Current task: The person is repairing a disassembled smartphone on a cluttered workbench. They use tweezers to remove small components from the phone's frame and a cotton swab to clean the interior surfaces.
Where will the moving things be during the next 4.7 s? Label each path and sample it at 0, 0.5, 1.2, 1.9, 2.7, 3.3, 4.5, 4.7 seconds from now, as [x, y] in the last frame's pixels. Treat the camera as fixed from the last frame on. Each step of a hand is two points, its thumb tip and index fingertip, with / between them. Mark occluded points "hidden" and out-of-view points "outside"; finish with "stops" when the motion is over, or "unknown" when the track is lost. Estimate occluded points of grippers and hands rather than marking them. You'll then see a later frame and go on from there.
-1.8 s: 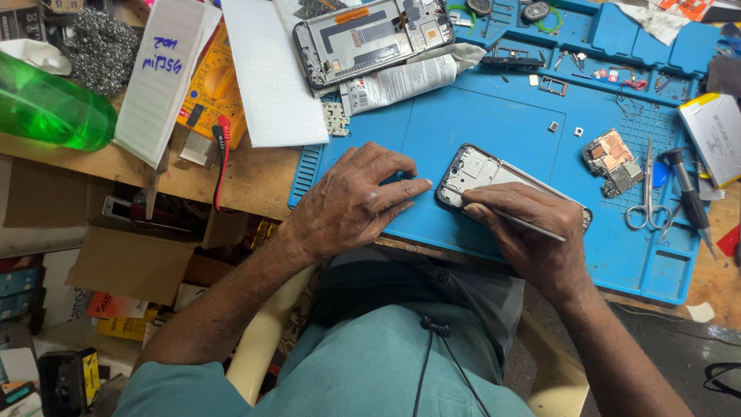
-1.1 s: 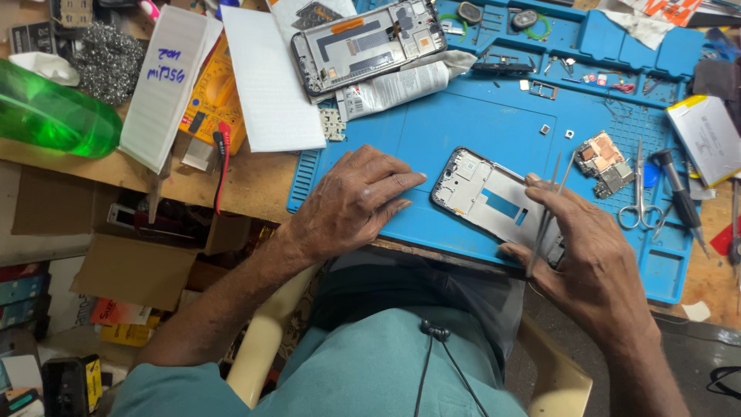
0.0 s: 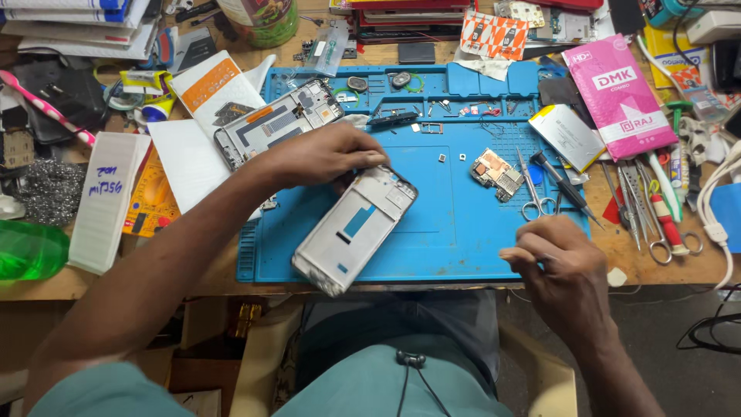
silver phone midframe with rectangular cutouts: [354, 231] [372, 211] [347, 180] stops
phone display frame with orange stickers: [280, 125] [280, 125] [280, 125] [280, 125] [280, 125] [280, 125] [280, 125] [294, 106]
long metal tweezers: [540, 266] [480, 242] stops
white and black glue tube: [330, 132] [330, 132] [330, 132] [330, 132] [274, 107] [393, 294] [197, 117] [197, 117]
left hand: [385, 157]/[392, 167] [405, 213]/[404, 149] [378, 178]/[381, 107] [221, 97]/[211, 78] [289, 127]/[273, 86] [341, 285]/[354, 254] [296, 102]/[275, 47] [314, 127]/[291, 61]
right hand: [492, 249]/[511, 247] [481, 198]/[485, 190] [543, 127]/[541, 117] [541, 187]/[550, 173] [585, 206]/[591, 198] [440, 284]/[425, 265] [580, 200]/[575, 167] [578, 206]/[582, 178]

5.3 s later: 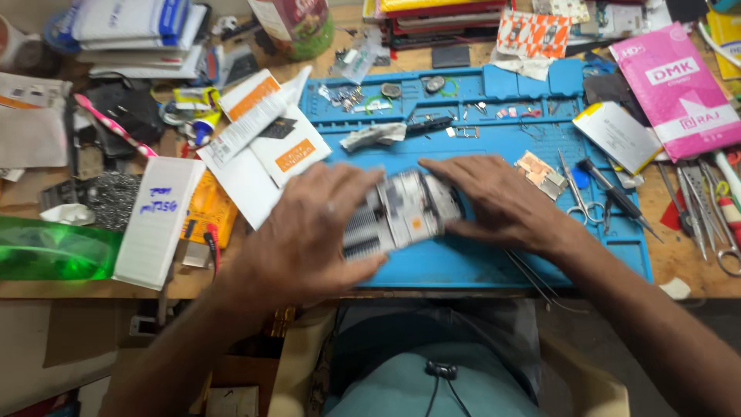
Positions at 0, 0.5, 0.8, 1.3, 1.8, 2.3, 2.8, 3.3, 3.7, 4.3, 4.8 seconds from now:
phone display frame with orange stickers: [384, 218] [415, 244] [420, 246] [422, 246] [422, 246] [422, 246] [422, 246] [422, 246] [422, 246] [419, 255] [420, 256]
long metal tweezers: [527, 273] [505, 249] [530, 251] [588, 266] [548, 248] stops
small scalpel blade: hidden hidden hidden hidden hidden hidden hidden [545, 263] [518, 262] [485, 260] [480, 261]
left hand: [379, 259]/[377, 173] [431, 275]/[427, 207] [443, 283]/[436, 212] [444, 277]/[448, 228] [450, 277]/[457, 228] [428, 271]/[445, 220] [440, 278]/[457, 256] [434, 250]/[450, 203] [465, 283]/[459, 212] [458, 288]/[458, 224] [458, 285]/[457, 223]
right hand: [452, 230]/[425, 163] [519, 283]/[534, 255] [546, 279]/[554, 273] [537, 263]/[551, 250] [567, 250]/[577, 242] [643, 227]/[634, 208] [532, 332]/[532, 303] [555, 275]/[561, 265] [521, 271]/[521, 260] [499, 276]/[494, 265] [493, 278]/[487, 270]

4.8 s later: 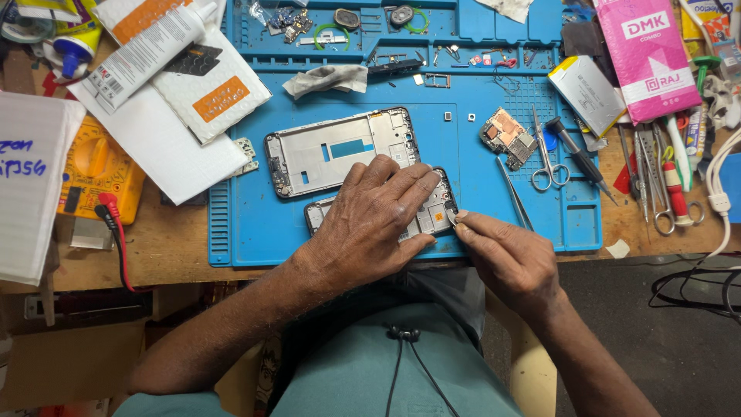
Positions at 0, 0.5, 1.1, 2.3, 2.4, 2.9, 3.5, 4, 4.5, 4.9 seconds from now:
phone display frame with orange stickers: [382, 213] [382, 213] [382, 215] [383, 215] [383, 213] [386, 215] [387, 216] [390, 218] [395, 219] [400, 218]
small scalpel blade: [453, 218] [452, 219] [451, 221] [451, 222] [451, 220] [456, 220] [456, 220] [463, 223] [470, 224] [476, 225]
left hand: [429, 245]/[431, 173] [429, 246]/[431, 173] [428, 243]/[431, 177] [427, 244]/[433, 182] [429, 244]/[433, 181] [432, 242]/[437, 180] [434, 244]/[439, 184] [440, 215]/[449, 206] [457, 220]/[450, 215] [457, 221]/[456, 220]
right hand: [465, 236]/[461, 227] [463, 244]/[455, 233] [462, 245]/[453, 235] [460, 246]/[456, 232] [459, 243]/[457, 230] [458, 236]/[460, 230] [466, 243]/[456, 234] [473, 240]/[474, 233] [495, 240]/[499, 231] [535, 227]/[546, 224]

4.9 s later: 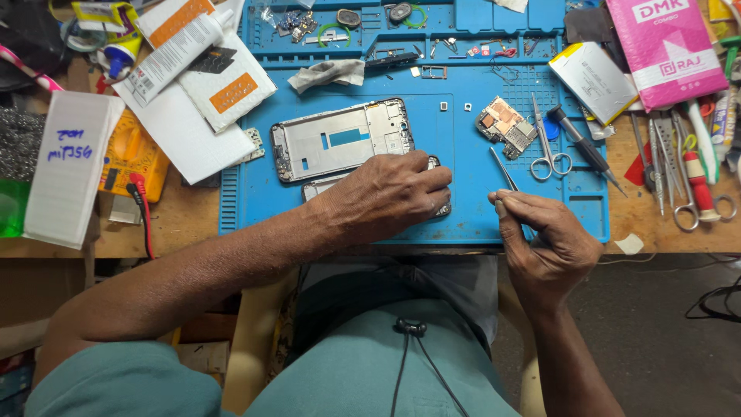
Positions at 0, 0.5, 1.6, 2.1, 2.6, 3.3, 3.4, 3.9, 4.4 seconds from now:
left hand: [425, 200]/[424, 198] [428, 208]/[444, 172] [425, 192]/[424, 189] [427, 198]/[429, 192] [414, 192]/[424, 183] [416, 195]/[420, 185] [416, 193]/[420, 185] [416, 192]/[421, 184] [408, 183]/[413, 178]
right hand: [500, 204]/[508, 200] [464, 225]/[459, 211] [448, 219]/[444, 210] [460, 222]/[454, 210] [457, 223]/[451, 213] [459, 221]/[453, 210] [456, 221]/[450, 211] [466, 210]/[450, 200] [452, 212]/[442, 202]

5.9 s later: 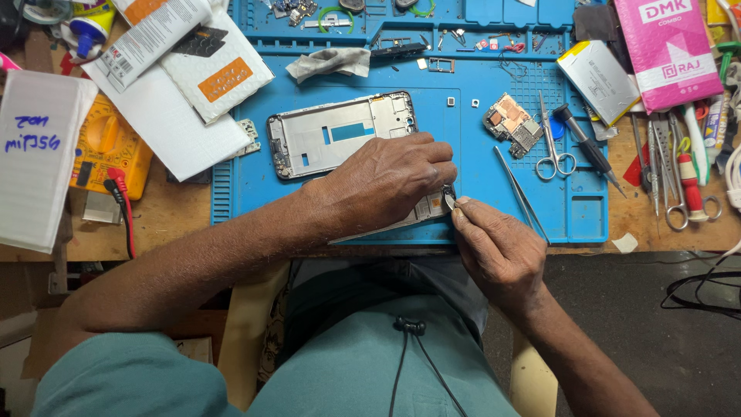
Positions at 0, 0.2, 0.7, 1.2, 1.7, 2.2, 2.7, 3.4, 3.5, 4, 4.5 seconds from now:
phone display frame with orange stickers: [383, 208] [385, 210] [387, 214] [388, 214] [389, 218] [388, 216] [387, 217] [382, 212] [382, 212] [382, 212] [360, 205]
small scalpel blade: [450, 202] [450, 202] [452, 202] [453, 199] [457, 197] [462, 196] [467, 195] [472, 194] [463, 190] [439, 191] [448, 189]
tiny black phone component: hidden hidden hidden hidden hidden hidden hidden [457, 181] [452, 185] [434, 196] [415, 165]
left hand: [429, 184]/[435, 183] [435, 189]/[437, 185] [441, 193]/[442, 191] [442, 185]/[445, 188] [443, 189]/[446, 183] [450, 189]/[448, 179] [445, 194]/[443, 182] [454, 180]/[447, 185] [448, 184]/[444, 193] [427, 193]/[425, 196] [341, 264]/[335, 194]
right hand: [457, 221]/[456, 212] [458, 221]/[457, 212] [462, 221]/[463, 212] [466, 218]/[469, 209] [472, 211]/[477, 203] [539, 188]/[543, 181] [485, 207]/[489, 194] [500, 200]/[503, 194] [482, 200]/[483, 191] [444, 205]/[443, 198] [439, 207]/[437, 196]

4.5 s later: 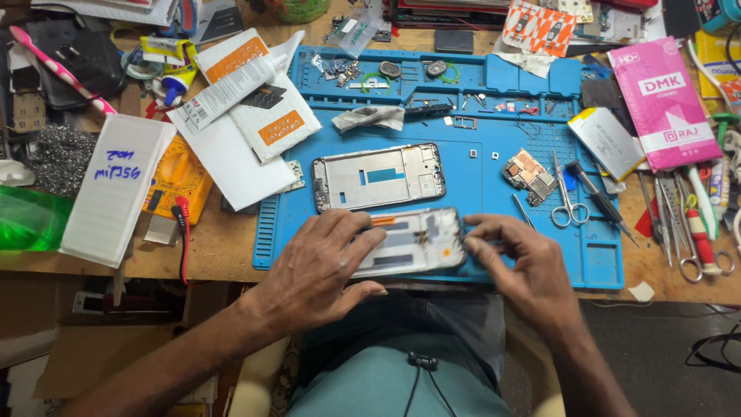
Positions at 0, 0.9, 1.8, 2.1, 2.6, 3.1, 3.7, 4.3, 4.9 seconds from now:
small scalpel blade: [476, 234] [492, 234] stops
tiny black phone component: [451, 210] [423, 166] [421, 171] [420, 172] [421, 172] [423, 175] [427, 183] hidden hidden
left hand: [382, 296]/[381, 233] [379, 204]/[380, 140] [378, 207]/[379, 147] [380, 209]/[379, 148] [383, 213]/[392, 158] [379, 211]/[403, 174] [393, 215]/[415, 189] [397, 212]/[434, 188] [401, 217]/[434, 193]
right hand: [472, 249]/[469, 239] [434, 170]/[428, 161] [434, 175]/[425, 167] [434, 179]/[424, 170] [433, 181]/[425, 172] [437, 189]/[429, 179] [452, 214]/[429, 186] [497, 217]/[493, 190] [568, 245]/[577, 223]

